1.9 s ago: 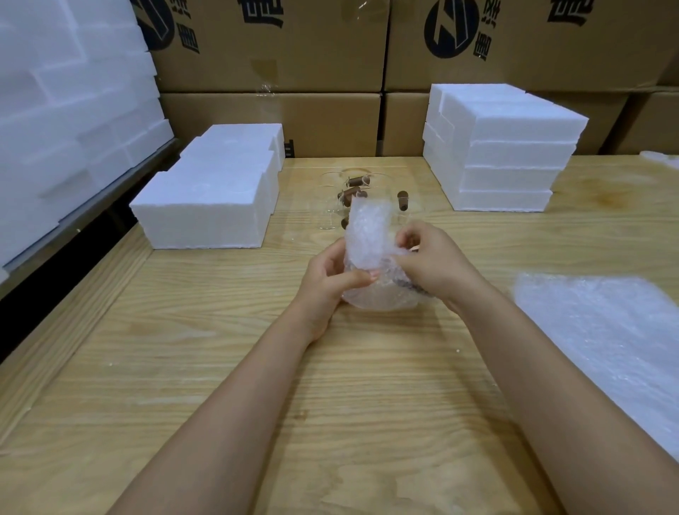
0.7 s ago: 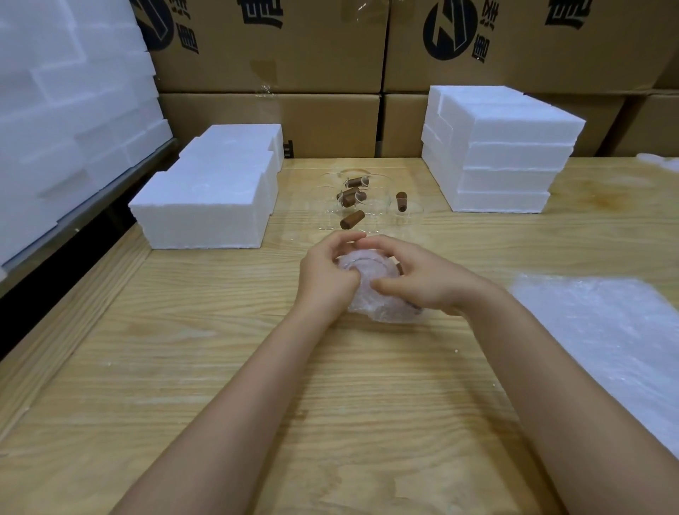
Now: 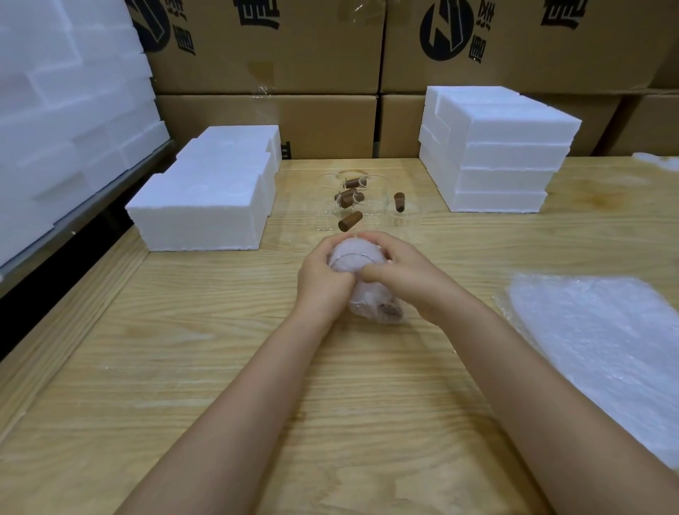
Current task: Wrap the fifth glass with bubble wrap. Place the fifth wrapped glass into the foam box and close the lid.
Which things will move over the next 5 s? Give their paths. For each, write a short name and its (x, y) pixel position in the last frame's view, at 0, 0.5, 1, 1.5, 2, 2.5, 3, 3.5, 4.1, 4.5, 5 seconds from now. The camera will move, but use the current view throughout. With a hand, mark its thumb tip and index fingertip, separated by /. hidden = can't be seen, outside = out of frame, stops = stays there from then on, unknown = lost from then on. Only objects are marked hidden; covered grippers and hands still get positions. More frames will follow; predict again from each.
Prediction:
bubble-wrapped glass cup with wooden handle: (363, 278) (393, 282) (359, 260) (362, 257) (368, 236) (367, 231) (369, 234) (362, 238) (319, 249) (296, 252) (296, 252)
white foam box tray: (513, 125) (513, 125) (513, 125) (513, 125) (513, 125) (515, 120) (509, 120) (509, 116) (472, 170) (432, 230) (430, 217)
white foam box lid: (510, 155) (510, 155) (510, 155) (510, 155) (510, 155) (511, 150) (512, 149) (515, 146) (493, 215) (449, 273) (458, 247)
left hand: (355, 272)/(356, 232) (400, 320)/(398, 236) (380, 276)/(334, 232) (385, 284)/(333, 237) (384, 279)/(334, 231) (383, 278)/(336, 230) (382, 277)/(336, 230) (375, 272)/(328, 228) (321, 253)/(275, 213) (362, 284)/(358, 213) (361, 274)/(360, 215)
right hand: (355, 274)/(354, 233) (391, 276)/(391, 248) (383, 256)/(380, 236) (455, 206)/(470, 191) (460, 164)/(526, 121) (470, 167)/(517, 115) (488, 177)/(503, 140) (496, 174)/(502, 144) (462, 242)/(459, 206) (436, 306)/(427, 273) (412, 243)/(431, 211)

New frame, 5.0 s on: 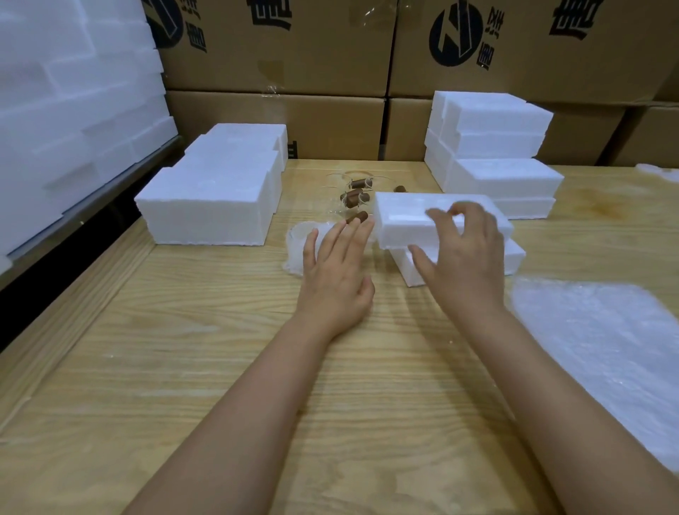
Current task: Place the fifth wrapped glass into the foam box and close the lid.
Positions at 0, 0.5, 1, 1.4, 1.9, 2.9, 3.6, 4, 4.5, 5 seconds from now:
bubble-wrapped glass cup with wooden handle: (304, 244) (304, 244) (304, 244) (304, 244) (320, 245) (371, 224) (382, 248) (375, 261) (349, 298) (348, 285)
white foam box tray: (437, 219) (429, 215) (370, 333) (378, 332) (379, 332) (379, 332) (379, 332) (379, 332) (375, 338) (379, 317)
left hand: (365, 274)/(367, 215) (316, 232)/(309, 206) (304, 246)/(292, 268) (329, 277)/(311, 283) (310, 257)/(281, 211) (323, 207)/(346, 233) (348, 288)/(370, 209) (341, 298)/(364, 243) (319, 333)/(350, 281) (326, 319)/(353, 263)
right hand: (417, 244)/(437, 213) (412, 244)/(403, 230) (342, 374)/(344, 361) (405, 291)/(403, 287) (362, 254)/(352, 221) (394, 214)/(393, 233) (402, 274)/(413, 251) (395, 279)/(403, 258) (370, 311)/(375, 293) (369, 297)/(380, 283)

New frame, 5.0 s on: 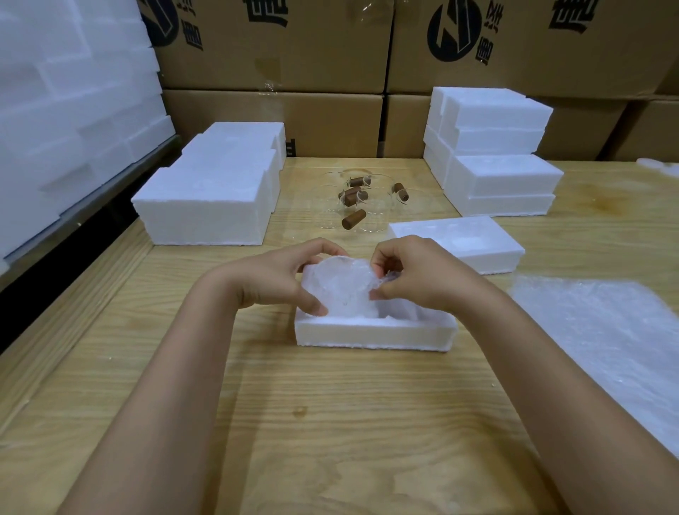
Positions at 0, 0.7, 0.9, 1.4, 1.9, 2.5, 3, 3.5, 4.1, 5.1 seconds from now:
bubble-wrapped glass cup with wooden handle: (343, 286) (342, 278) (352, 273) (352, 279) (352, 279) (352, 279) hidden hidden hidden hidden
white foam box tray: (377, 316) (379, 303) (379, 303) (379, 303) (379, 303) (379, 303) (379, 303) (379, 303) (376, 316) (376, 286)
white foam box lid: (459, 241) (459, 241) (448, 240) (455, 159) (401, 175) (395, 235) (384, 259) (386, 267) (380, 263) (376, 242)
left hand: (324, 318)/(351, 262) (351, 293)/(359, 257) (354, 278)/(358, 248) (345, 234)/(340, 219) (325, 187)/(286, 162) (319, 225)/(323, 200) (319, 250)/(321, 231) (316, 262)/(321, 240) (309, 244)/(317, 207) (318, 262)/(328, 229)
right hand: (367, 296)/(378, 282) (355, 277)/(353, 277) (447, 229)/(425, 217) (466, 203)/(465, 186) (403, 213)/(391, 199) (462, 203)/(440, 218) (436, 228)/(420, 253) (432, 244)/(421, 262) (445, 230)/(418, 226) (432, 258)/(424, 216)

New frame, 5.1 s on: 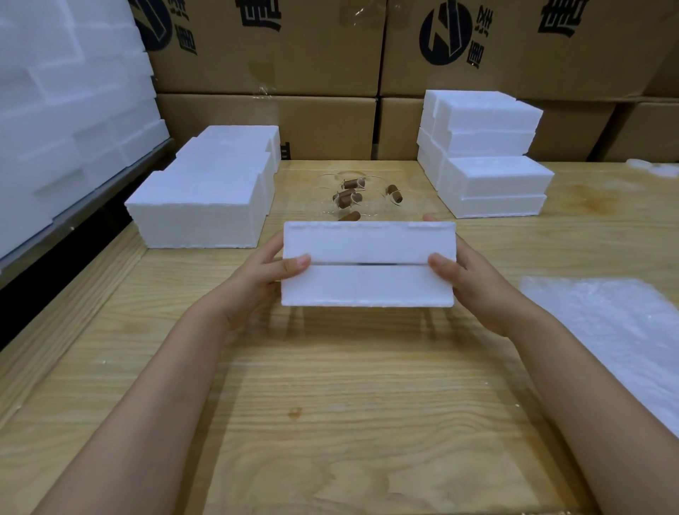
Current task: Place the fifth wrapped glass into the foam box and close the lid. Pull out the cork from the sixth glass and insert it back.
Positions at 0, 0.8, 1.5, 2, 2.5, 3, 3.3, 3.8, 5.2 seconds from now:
white foam box tray: (368, 286) (313, 279) (186, 190) (183, 185) stops
white foam box lid: (369, 243) (314, 227) (177, 146) (177, 142) stops
clear glass cup with wooden handle: (355, 214) (355, 214) (355, 214) (355, 214) (355, 214) (363, 217) (359, 243) (356, 249) (343, 250)
left hand: (312, 264)/(322, 231) (273, 260)/(265, 207) (155, 169)/(126, 142) (156, 166)/(116, 141) (330, 258)/(337, 249) (348, 220)/(346, 214) (365, 242)/(348, 228) (339, 263)/(314, 230) (361, 276)/(336, 227)
right hand: (425, 258)/(416, 217) (359, 273)/(394, 182) (220, 175)/(259, 128) (216, 171)/(260, 127) (375, 245)/(364, 242) (389, 243)/(376, 244) (384, 225)/(380, 227) (384, 242)/(373, 239) (369, 227)/(366, 242)

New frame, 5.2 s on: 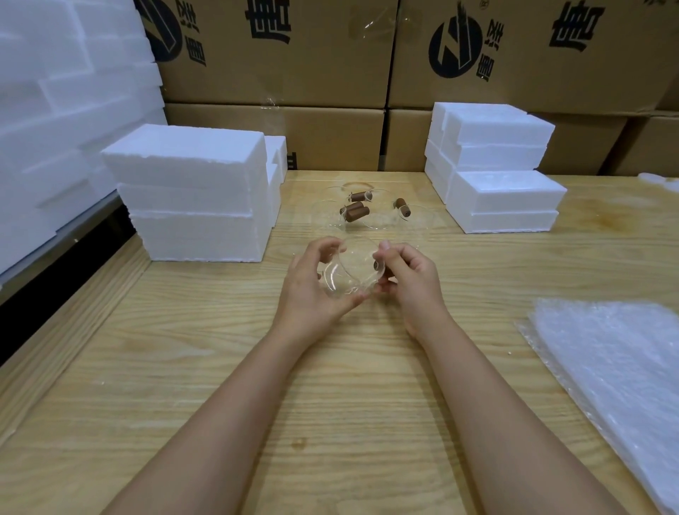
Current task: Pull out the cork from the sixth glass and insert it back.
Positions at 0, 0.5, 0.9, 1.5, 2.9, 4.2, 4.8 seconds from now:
left hand: (368, 295)/(344, 244) (348, 294)/(348, 247) (354, 289)/(341, 242) (362, 294)/(349, 246) (369, 289)/(349, 231) (371, 282)/(343, 234) (362, 287)/(341, 234)
right hand: (378, 244)/(375, 260) (338, 256)/(369, 264) (341, 294)/(363, 256) (357, 238)/(382, 265) (383, 238)/(376, 260) (357, 248)/(358, 259) (318, 272)/(354, 244)

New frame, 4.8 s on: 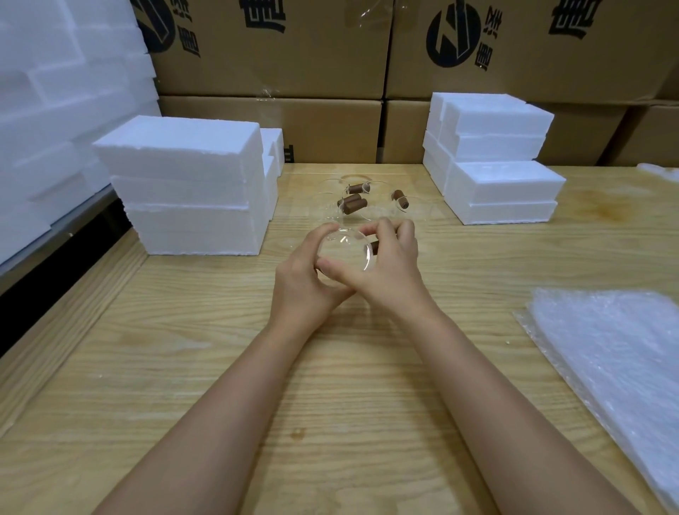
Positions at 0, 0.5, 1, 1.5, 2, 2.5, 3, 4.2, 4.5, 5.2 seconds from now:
clear glass cup with wooden handle: (344, 254) (345, 255) (357, 240) (349, 230) (353, 230) (363, 232) (369, 227) (372, 236) (370, 240) (362, 241)
left hand: (360, 279)/(339, 226) (371, 273)/(342, 214) (337, 238)/(356, 243) (348, 248)/(340, 227) (336, 236)/(331, 224) (352, 238)/(342, 231) (350, 238)/(363, 237) (363, 248)/(365, 242) (373, 255)/(363, 241) (365, 250)/(354, 229)
right hand: (316, 263)/(352, 236) (383, 218)/(370, 248) (399, 220)/(396, 232) (348, 245)/(401, 228) (377, 239)/(369, 235) (360, 241)/(383, 230) (386, 231)/(363, 229) (392, 230)/(362, 226) (381, 230)/(375, 225) (383, 226)/(363, 221)

